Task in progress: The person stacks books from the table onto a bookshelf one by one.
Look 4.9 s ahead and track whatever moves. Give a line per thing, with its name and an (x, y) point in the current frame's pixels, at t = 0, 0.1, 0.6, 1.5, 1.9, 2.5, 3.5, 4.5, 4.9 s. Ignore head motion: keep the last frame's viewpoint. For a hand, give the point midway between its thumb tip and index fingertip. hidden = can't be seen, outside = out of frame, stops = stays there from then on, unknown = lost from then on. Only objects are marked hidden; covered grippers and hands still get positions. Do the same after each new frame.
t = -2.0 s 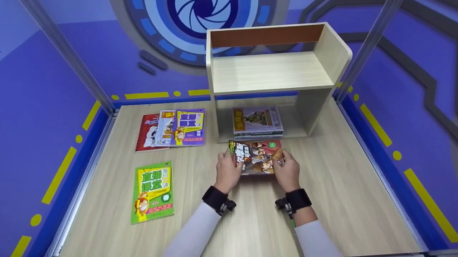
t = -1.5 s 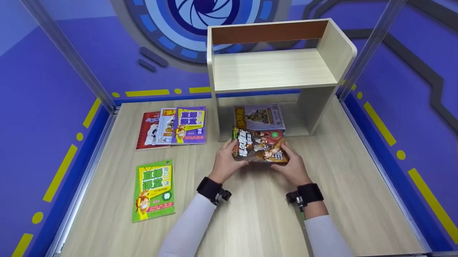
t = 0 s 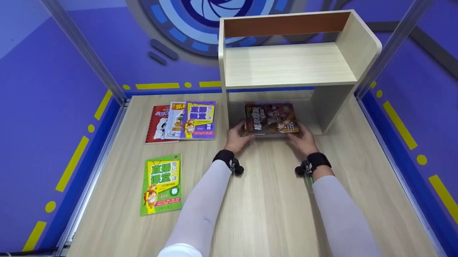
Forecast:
green and yellow book: (162, 183) (162, 183) (162, 183) (162, 183) (162, 183) (162, 183) (162, 183) (163, 182) (183, 182)
left hand: (251, 130) (251, 129) (251, 127) (250, 126) (251, 128) (245, 150) (232, 165) (162, 182) (179, 182)
right hand: (295, 129) (295, 129) (296, 128) (297, 127) (296, 130) (274, 153) (266, 166) (198, 185) (202, 184)

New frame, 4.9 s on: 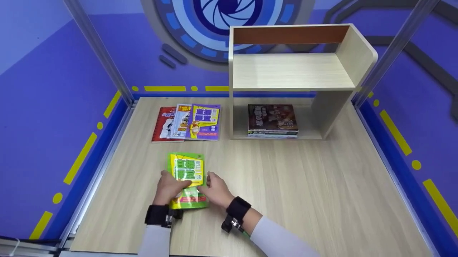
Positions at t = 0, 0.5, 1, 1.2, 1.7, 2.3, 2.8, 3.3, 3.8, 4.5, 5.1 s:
green and yellow book: (188, 179) (210, 177) (226, 175) (233, 178) (240, 190) (247, 186) (254, 167) (260, 168) (263, 165) (273, 147) (288, 103)
left hand: (183, 179) (205, 173) (220, 171) (220, 164) (231, 169) (241, 166) (235, 159) (241, 164) (241, 161) (249, 145) (265, 113)
right hand: (206, 181) (221, 173) (240, 168) (246, 168) (247, 177) (254, 174) (280, 162) (283, 167) (289, 161) (302, 149) (315, 114)

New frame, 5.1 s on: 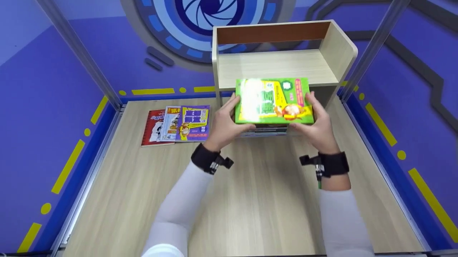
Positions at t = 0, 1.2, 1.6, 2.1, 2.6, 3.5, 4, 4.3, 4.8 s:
green and yellow book: (273, 101) (272, 76) (273, 78) (272, 78) (271, 78) (270, 75) (268, 72) stops
left hand: (251, 112) (254, 84) (255, 89) (254, 92) (254, 91) (254, 85) (250, 83) (244, 81) (245, 82)
right hand: (300, 111) (298, 80) (296, 82) (294, 86) (293, 85) (293, 82) (296, 81) stops

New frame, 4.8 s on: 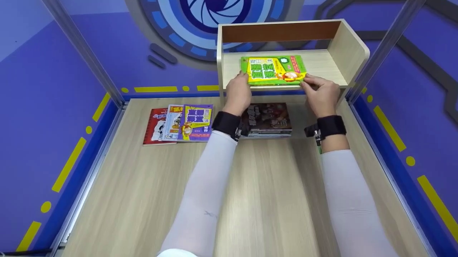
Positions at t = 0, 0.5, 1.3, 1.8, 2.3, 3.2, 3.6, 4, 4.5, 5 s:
purple and yellow book: (196, 123) (196, 123) (196, 123) (196, 123) (196, 123) (197, 122) (197, 122) (194, 127) (208, 156) (225, 167)
left hand: (250, 82) (251, 84) (249, 124) (241, 149) (204, 139) (192, 134) (192, 136) (192, 145) (208, 173) (225, 180)
right hand: (304, 81) (304, 82) (286, 120) (275, 149) (265, 157) (218, 148) (219, 150) (224, 147) (233, 161) (244, 167)

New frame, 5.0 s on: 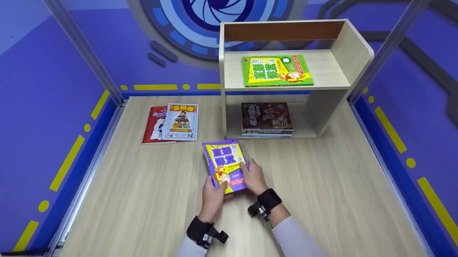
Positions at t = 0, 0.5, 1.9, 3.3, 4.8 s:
purple and yellow book: (226, 167) (243, 179) (248, 163) (265, 134) (282, 80)
left hand: (225, 180) (222, 163) (228, 156) (244, 138) (259, 90)
right hand: (244, 167) (257, 174) (275, 158) (288, 149) (308, 91)

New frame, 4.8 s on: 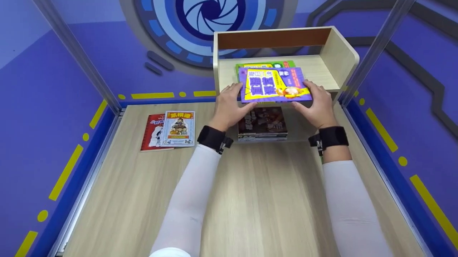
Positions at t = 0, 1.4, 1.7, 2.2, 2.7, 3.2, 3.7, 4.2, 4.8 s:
purple and yellow book: (274, 84) (271, 78) (271, 76) stops
left hand: (253, 95) (250, 92) (248, 90) (246, 89) (246, 88) (246, 88) (246, 88) (246, 88) (242, 106)
right hand: (300, 95) (301, 89) (303, 87) (304, 86) (304, 85) (304, 85) (303, 85) (304, 86) (303, 104)

